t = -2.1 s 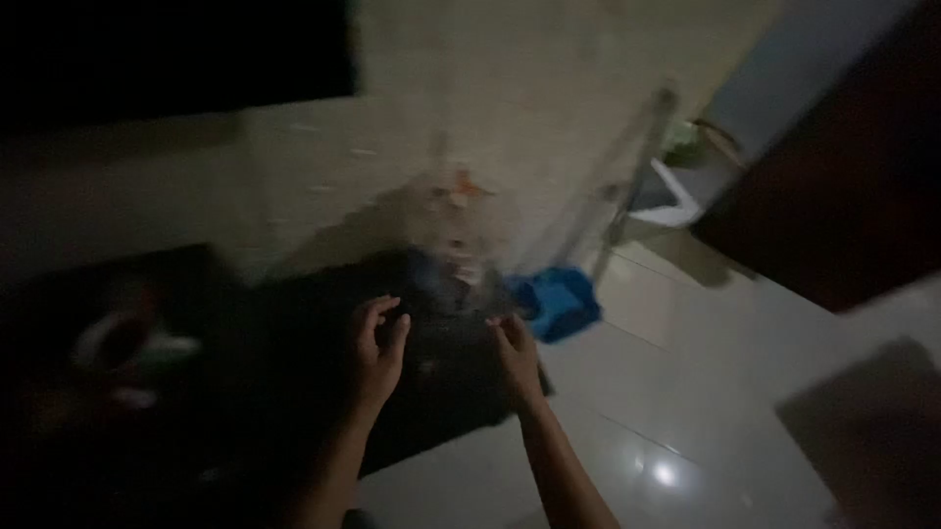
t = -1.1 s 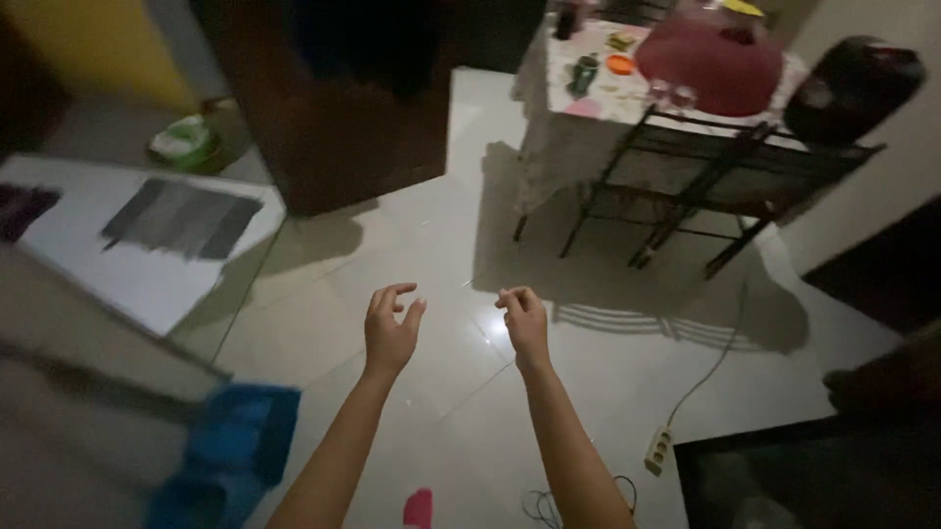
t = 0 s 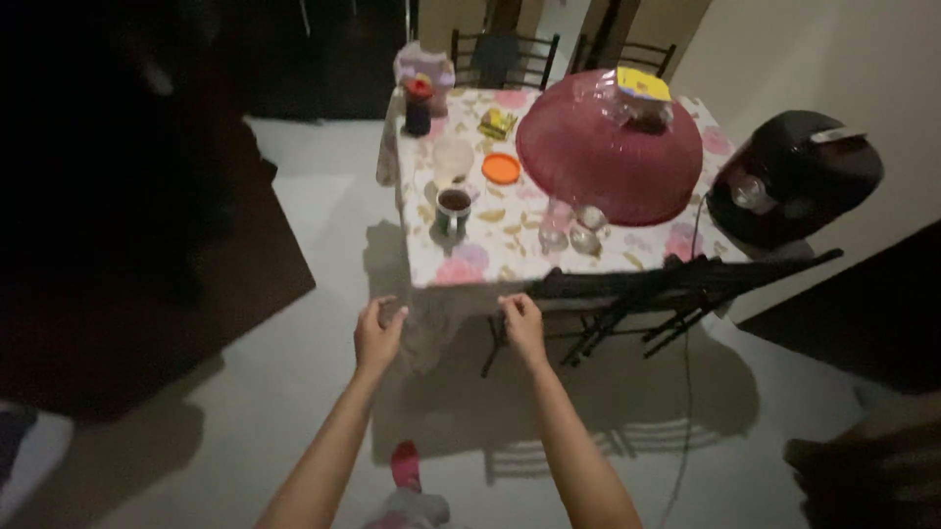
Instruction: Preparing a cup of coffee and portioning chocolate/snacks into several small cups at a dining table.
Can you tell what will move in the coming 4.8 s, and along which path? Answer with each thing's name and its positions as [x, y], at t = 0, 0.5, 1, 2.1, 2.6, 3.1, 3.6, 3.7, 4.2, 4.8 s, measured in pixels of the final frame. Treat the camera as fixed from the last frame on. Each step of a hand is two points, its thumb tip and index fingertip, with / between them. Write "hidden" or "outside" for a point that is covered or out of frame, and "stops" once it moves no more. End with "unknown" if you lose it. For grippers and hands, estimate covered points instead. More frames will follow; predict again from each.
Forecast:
white mug of coffee: [453, 209] [453, 209] [474, 194] [492, 131] [528, 78] stops
metal spoon: [473, 198] [473, 198] [490, 196] [496, 194] [516, 187] [530, 221] [522, 193] [516, 180] [501, 189] [502, 203]
translucent plastic jar of powder: [451, 159] [451, 159] [451, 159] [451, 159] [451, 159] [438, 199] [472, 190] [486, 192] stops
left hand: [404, 313]/[392, 301] [445, 230]/[440, 227] [467, 214]/[475, 228] [464, 209]/[471, 217] [459, 196]/[423, 194] [468, 201]/[416, 174] [496, 191]/[462, 142] [501, 193]/[473, 140] [494, 187]/[484, 139] [487, 186]/[474, 142]
right hand: [502, 297]/[503, 305] [482, 213]/[494, 206] [492, 180]/[492, 179] [498, 175]/[497, 173] [530, 167]/[529, 169] [572, 202]/[559, 206] [569, 170]/[552, 175] [553, 157]/[543, 161] [521, 167]/[513, 167] [535, 177]/[523, 183]

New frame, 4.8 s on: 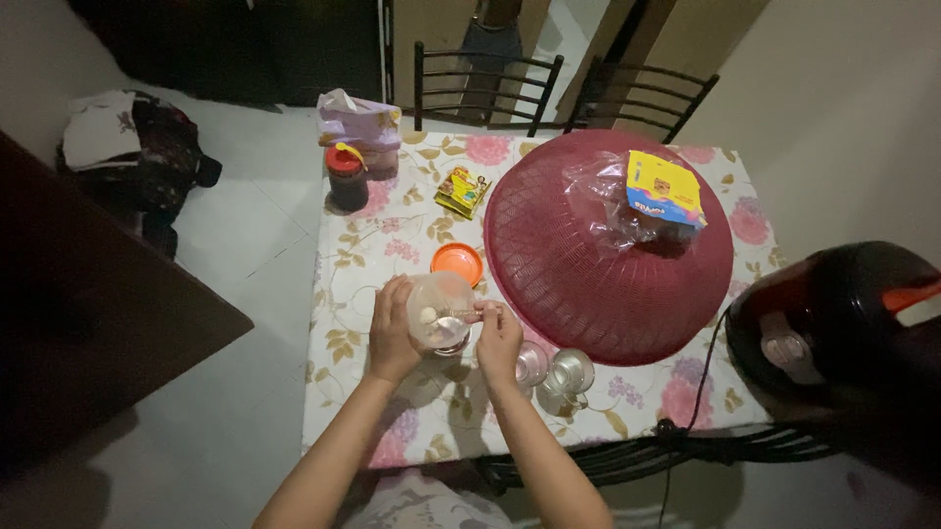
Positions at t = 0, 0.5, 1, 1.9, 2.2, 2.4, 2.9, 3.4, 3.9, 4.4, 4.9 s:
metal spoon: [456, 314] [466, 309] [474, 321] [437, 304] [425, 306] [427, 313] [435, 304] [468, 301] [459, 316] [430, 297] [442, 308]
translucent plastic jar of powder: [438, 310] [415, 302] [373, 310] [387, 334] [375, 344] [379, 340] [379, 338] [377, 324] [383, 322] [405, 334] [405, 341]
left hand: [431, 323]/[409, 280] [430, 326]/[391, 278] [408, 325]/[357, 281] [419, 330]/[377, 281] [419, 326]/[387, 282] [404, 329]/[392, 282] [416, 323]/[379, 279] [405, 321]/[355, 276] [405, 317]/[354, 273] [417, 326]/[387, 277] [420, 325]/[389, 278]
right hand: [491, 303]/[477, 306] [509, 300]/[496, 301] [505, 311]/[495, 314] [459, 313]/[455, 309] [438, 313]/[433, 306] [445, 306]/[439, 307] [470, 292]/[457, 296] [509, 292]/[497, 294] [465, 321]/[464, 315] [444, 305]/[442, 298] [470, 293]/[456, 296]

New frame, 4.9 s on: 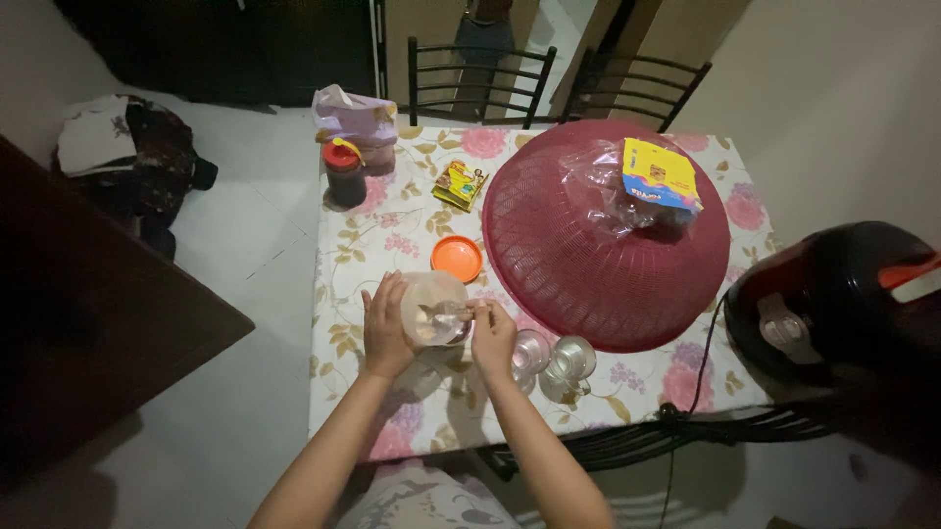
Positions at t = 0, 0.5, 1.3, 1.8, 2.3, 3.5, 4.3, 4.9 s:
metal spoon: [453, 313] [472, 307] [479, 316] [427, 314] [449, 312] [482, 317] [473, 337] [494, 332]
translucent plastic jar of powder: [432, 309] [415, 303] [403, 304] [424, 314] [423, 313] [401, 302] [466, 327] [467, 325]
left hand: [430, 329]/[404, 281] [429, 331]/[384, 280] [418, 331]/[374, 282] [432, 338]/[396, 288] [425, 335]/[393, 286] [412, 331]/[370, 276] [469, 345]/[448, 295] [475, 355]/[447, 295]
right hand: [481, 300]/[467, 302] [511, 301]/[498, 300] [491, 328]/[490, 325] [440, 319]/[435, 315] [482, 302]/[469, 306] [515, 336]/[508, 331] [497, 335]/[486, 336] [528, 330]/[515, 330]

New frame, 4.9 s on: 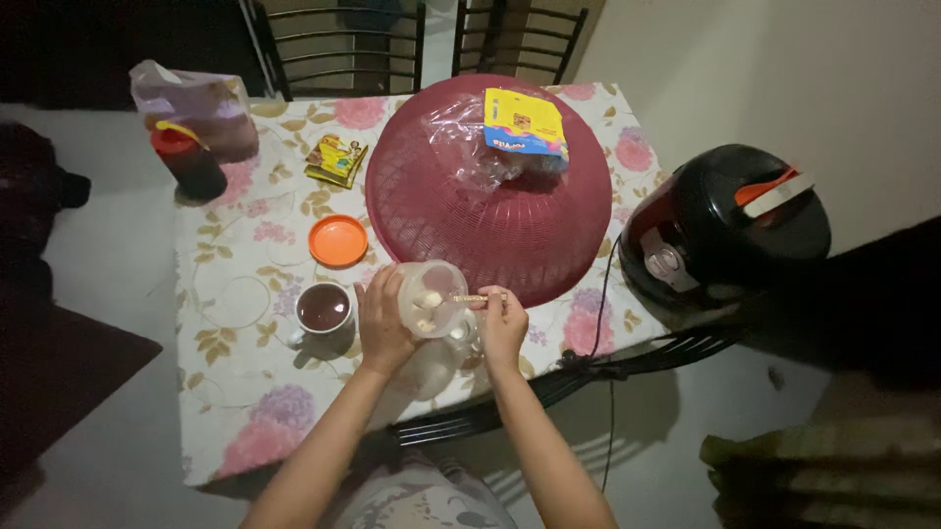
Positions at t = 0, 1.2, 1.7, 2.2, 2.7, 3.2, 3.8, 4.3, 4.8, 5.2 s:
metal spoon: [460, 298] [487, 320] [472, 321] [437, 285] [436, 297] [448, 286] [465, 283] [442, 301] hidden hidden
translucent plastic jar of powder: [429, 298] [409, 282] [412, 278] [425, 289] [428, 288] [420, 281] [383, 255] [370, 250] [360, 247] [359, 234]
round orange lid: [338, 241] [338, 241] [338, 241] [338, 241] [338, 241] [338, 241] [338, 241] [338, 241] [338, 241] [404, 213]
left hand: [445, 327]/[400, 272] [427, 305]/[376, 259] [428, 304]/[377, 254] [433, 313]/[393, 262] [432, 305]/[402, 263] [431, 301]/[389, 258] [395, 272]/[342, 235] [396, 273]/[326, 229] [395, 273]/[321, 232] [392, 263]/[316, 223]
right hand: [495, 288]/[482, 291] [516, 313]/[506, 316] [479, 334]/[476, 325] [453, 298]/[451, 293] [459, 288]/[447, 291] [481, 276]/[467, 279] [509, 276]/[495, 277] [447, 295]/[448, 293] [474, 294]/[484, 280] [429, 239]/[443, 195]

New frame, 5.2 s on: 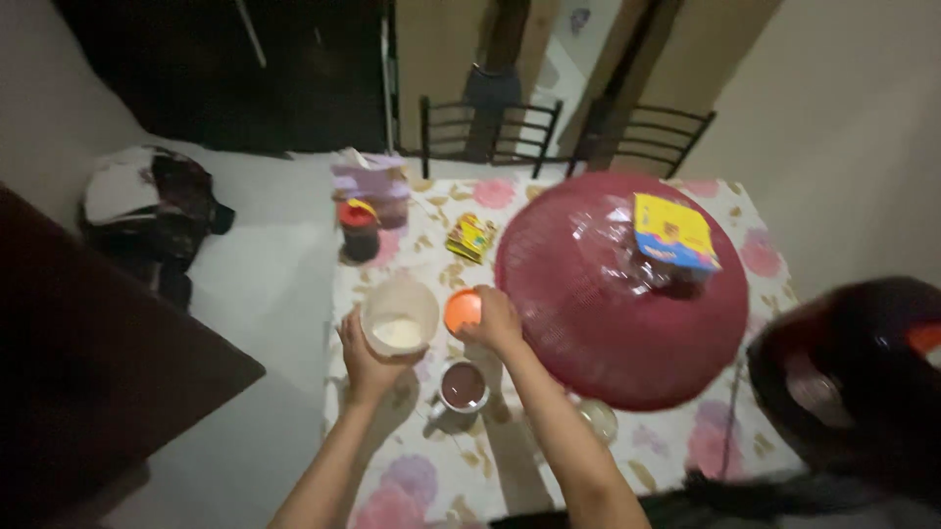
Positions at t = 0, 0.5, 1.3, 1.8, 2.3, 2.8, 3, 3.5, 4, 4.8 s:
translucent plastic jar of powder: [398, 317] [358, 260] [343, 341] [319, 379] [319, 385] [354, 351] [329, 358] [339, 264] [357, 255] [333, 214]
round orange lid: [465, 313] [455, 265] [359, 322] [326, 374] [312, 377] [351, 335] [338, 336] [341, 246] [352, 239] [327, 193]
purple tissue pack: [370, 179] [370, 179] [370, 179] [370, 179] [370, 179] [370, 179] [370, 179] [370, 179] [370, 179] [376, 156]
left hand: [424, 348]/[361, 303] [413, 331]/[357, 295] [426, 361]/[380, 298] [431, 376]/[391, 306] [432, 382]/[395, 318] [431, 365]/[388, 306] [409, 379]/[409, 307] [414, 305]/[362, 270] [420, 306]/[372, 275] [352, 295]/[341, 278]
right hand: [459, 327]/[476, 287] [461, 301]/[477, 263] [418, 357]/[440, 278] [420, 375]/[414, 286] [432, 386]/[408, 272] [409, 351]/[413, 278] [421, 360]/[393, 289] [381, 300]/[408, 249] [430, 243]/[436, 245] [457, 206]/[452, 212]

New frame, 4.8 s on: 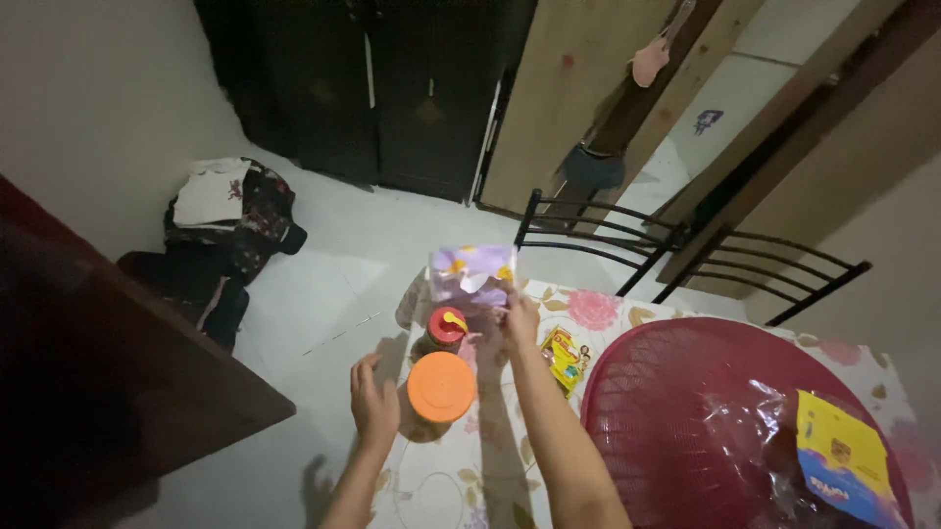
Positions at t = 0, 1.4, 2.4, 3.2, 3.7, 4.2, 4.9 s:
metal spoon: hidden hidden hidden hidden hidden [562, 482] [587, 497]
purple tissue pack: [472, 275] [479, 320] stops
container with white lid: hidden [507, 307] [443, 402] [431, 405] [406, 424] stops
left hand: [385, 379]/[377, 356] [505, 387]/[471, 341] [414, 362]/[408, 347] [431, 394]/[418, 373] [537, 459]/[532, 430] [541, 466]/[539, 441] [527, 466]/[523, 445]
right hand: [512, 290]/[504, 294] [505, 341]/[523, 281] [459, 421]/[457, 356] [442, 412]/[456, 351] [574, 456]/[592, 442] [559, 474]/[559, 463] [607, 508]/[601, 500]

